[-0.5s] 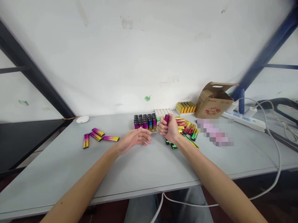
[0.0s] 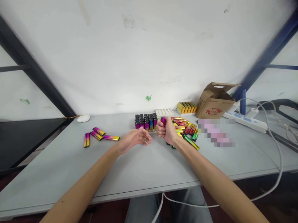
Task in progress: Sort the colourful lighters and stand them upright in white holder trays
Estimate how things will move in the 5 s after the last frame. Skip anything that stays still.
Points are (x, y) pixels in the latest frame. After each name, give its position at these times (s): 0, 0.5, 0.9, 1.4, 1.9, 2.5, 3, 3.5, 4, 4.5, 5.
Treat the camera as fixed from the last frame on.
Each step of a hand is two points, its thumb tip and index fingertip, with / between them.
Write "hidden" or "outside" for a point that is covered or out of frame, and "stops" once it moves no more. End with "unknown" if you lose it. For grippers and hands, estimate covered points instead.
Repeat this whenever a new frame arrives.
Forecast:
purple and gold lighter: (163, 123) (163, 123) (163, 121) (158, 123) (154, 127) (153, 126) (154, 126) (153, 126) (154, 126) (154, 125) (151, 127)
purple and gold lighter: (111, 138) (111, 138) (111, 138) hidden hidden (124, 132) (124, 133) (125, 130) (125, 127) (126, 124) (119, 121)
left hand: (143, 126)/(149, 137) (142, 126)/(146, 135) (126, 120)/(127, 125) (123, 124)/(122, 124) (129, 128)/(126, 130) (125, 130)/(121, 129) (126, 135)/(123, 134) (126, 131)/(125, 131) (127, 128)/(126, 120) (130, 126)/(127, 120) (124, 115)/(126, 116)
right hand: (162, 117)/(163, 125) (162, 116)/(162, 125) (160, 116)/(161, 120) (156, 123)/(152, 120) (152, 128)/(151, 125) (153, 127)/(152, 122) (155, 125)/(154, 122) (156, 125)/(154, 123) (154, 125)/(153, 116) (156, 124)/(153, 120) (158, 121)/(155, 117)

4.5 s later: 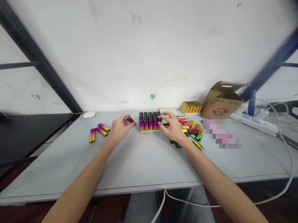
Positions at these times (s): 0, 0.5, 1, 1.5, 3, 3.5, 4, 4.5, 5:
purple and gold lighter: (131, 121) (125, 118) (127, 122) (131, 123) (142, 124) (149, 130) (163, 119) (161, 124) (160, 125)
purple and gold lighter: (104, 128) (104, 128) (104, 128) (104, 128) (104, 128) (104, 128) (104, 128) (104, 126) (114, 124)
purple and gold lighter: (101, 131) (101, 131) (101, 131) (101, 131) (101, 131) (101, 131) (101, 131) (101, 129) (110, 128)
left hand: (135, 123)/(131, 117) (129, 112)/(131, 113) (127, 115)/(128, 121) (130, 118)/(131, 122) (144, 124)/(148, 123) (153, 133)/(156, 134) (132, 118)/(134, 118) (123, 125)/(120, 124) (132, 125)/(134, 122)
right hand: (160, 123)/(157, 119) (163, 120)/(160, 115) (163, 119)/(160, 115) (163, 119)/(160, 115) (162, 120)/(158, 116) (152, 128)/(151, 123) (165, 115)/(166, 112) (163, 124)/(161, 120) (163, 122)/(162, 119)

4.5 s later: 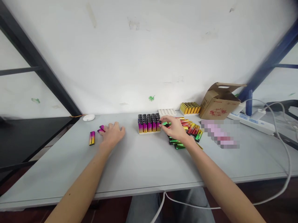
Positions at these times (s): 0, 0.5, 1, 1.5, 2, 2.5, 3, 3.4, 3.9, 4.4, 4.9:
purple and gold lighter: (154, 126) (154, 126) (154, 126) (152, 123) (151, 122) (148, 115) (149, 112) stops
purple and gold lighter: (159, 125) (159, 126) (158, 125) (156, 122) (156, 122) (152, 114) (153, 112) stops
purple and gold lighter: (103, 128) (113, 127) (122, 125) (122, 125) (122, 125) (122, 125) (123, 124) (123, 124) (124, 124) (123, 123) (125, 126)
purple and gold lighter: (101, 132) (109, 131) (117, 129) stops
white tray of purple lighters: (149, 124) (149, 124) (149, 124) (147, 121) (147, 120) (145, 113) stops
white holder tray: (167, 113) (167, 113) (167, 113) (167, 113) (167, 113) (167, 113) (167, 113) (167, 113) (164, 113) (160, 116) (141, 134)
left hand: (123, 127)/(119, 126) (131, 127)/(133, 124) (142, 133)/(138, 128) (139, 130)/(136, 129) (139, 129)/(137, 130) (137, 121)/(136, 121) (137, 119)/(134, 118) (126, 123)/(124, 123) (128, 124)/(127, 123) (127, 126)/(123, 124) (126, 126)/(122, 119)
right hand: (162, 125)/(160, 121) (162, 123)/(160, 120) (158, 131)/(159, 124) (156, 128)/(158, 123) (155, 126)/(158, 124) (152, 119)/(154, 116) (153, 117)/(158, 114) (159, 116)/(161, 113) (159, 115)/(168, 111) (157, 119)/(164, 113) (141, 133)/(148, 131)

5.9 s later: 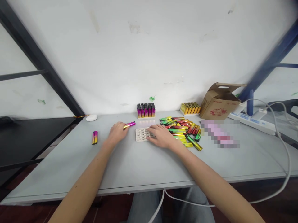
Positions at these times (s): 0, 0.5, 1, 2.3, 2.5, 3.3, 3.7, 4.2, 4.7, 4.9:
purple and gold lighter: (129, 125) (129, 126) (131, 126) (133, 124) (133, 126) (133, 124) (129, 121) (137, 126) stops
left hand: (128, 127)/(127, 127) (130, 127)/(131, 124) (130, 128)/(133, 126) (132, 118)/(134, 124) (133, 120)/(134, 124) (133, 119)/(135, 123) (133, 116)/(135, 120) (142, 126)/(143, 125) (142, 127)/(139, 128) (142, 127)/(139, 128)
right hand: (147, 137)/(147, 131) (142, 137)/(146, 131) (147, 137)/(146, 129) (151, 131)/(151, 125) (154, 128)/(154, 124) (150, 134)/(150, 128) (148, 139)/(148, 129) (147, 141)/(146, 132) (147, 140)/(148, 132) (147, 139)/(149, 131)

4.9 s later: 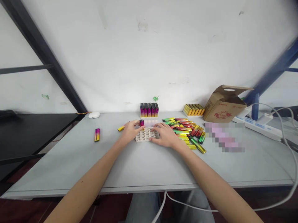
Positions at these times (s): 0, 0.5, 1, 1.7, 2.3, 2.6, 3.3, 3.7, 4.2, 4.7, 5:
purple and gold lighter: (122, 128) (122, 128) (122, 128) (122, 128) (122, 128) (122, 128) (126, 126) (127, 122) (139, 121) (140, 125) (135, 123)
left hand: (145, 126)/(142, 128) (144, 126)/(144, 126) (143, 121)/(141, 120) (145, 125)/(139, 125) (144, 125)/(137, 127) (145, 125)/(138, 127) (130, 126)/(126, 127) (126, 125)/(126, 123) (143, 120)/(145, 120) (140, 117)/(141, 127) (135, 116)/(136, 123)
right hand: (150, 139)/(152, 131) (150, 138)/(152, 131) (150, 138)/(151, 131) (150, 139)/(151, 132) (149, 140)/(150, 132) (149, 140)/(150, 131) (150, 138)/(151, 127) (151, 138)/(151, 128) (153, 125)/(150, 120) (155, 126)/(151, 123) (157, 125)/(152, 121)

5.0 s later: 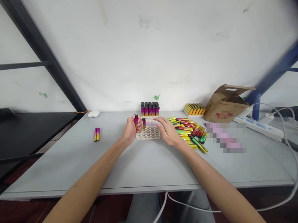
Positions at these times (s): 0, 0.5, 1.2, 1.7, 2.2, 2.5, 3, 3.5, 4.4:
purple and gold lighter: (144, 123) (144, 123) (144, 123) (144, 123) (144, 123) (152, 125) (152, 126) (145, 124) (145, 123)
purple and gold lighter: (136, 122) (140, 124) (150, 127) (165, 118) (164, 120) (159, 122) (156, 126) (150, 124) (149, 124)
purple and gold lighter: (97, 134) (97, 134) (97, 134) (97, 134) (97, 134) (97, 134) (97, 134) (97, 134) (130, 124)
white holder tray: (149, 133) (149, 133) (149, 133) (149, 133) (151, 133) (156, 136) (156, 136) (150, 134) (150, 133)
left hand: (136, 115)/(137, 123) (139, 117)/(141, 125) (156, 132)/(158, 131) (133, 116)/(137, 116) (145, 137)/(142, 126) (150, 142)/(148, 129) (151, 142)/(148, 131) (145, 139)/(142, 127) (131, 125)/(131, 125)
right hand: (158, 124)/(153, 120) (157, 125)/(152, 120) (154, 123)/(149, 122) (168, 112)/(165, 114) (164, 115)/(161, 114) (157, 121)/(154, 119) (154, 127)/(150, 123) (154, 131)/(154, 125) (154, 135)/(152, 131)

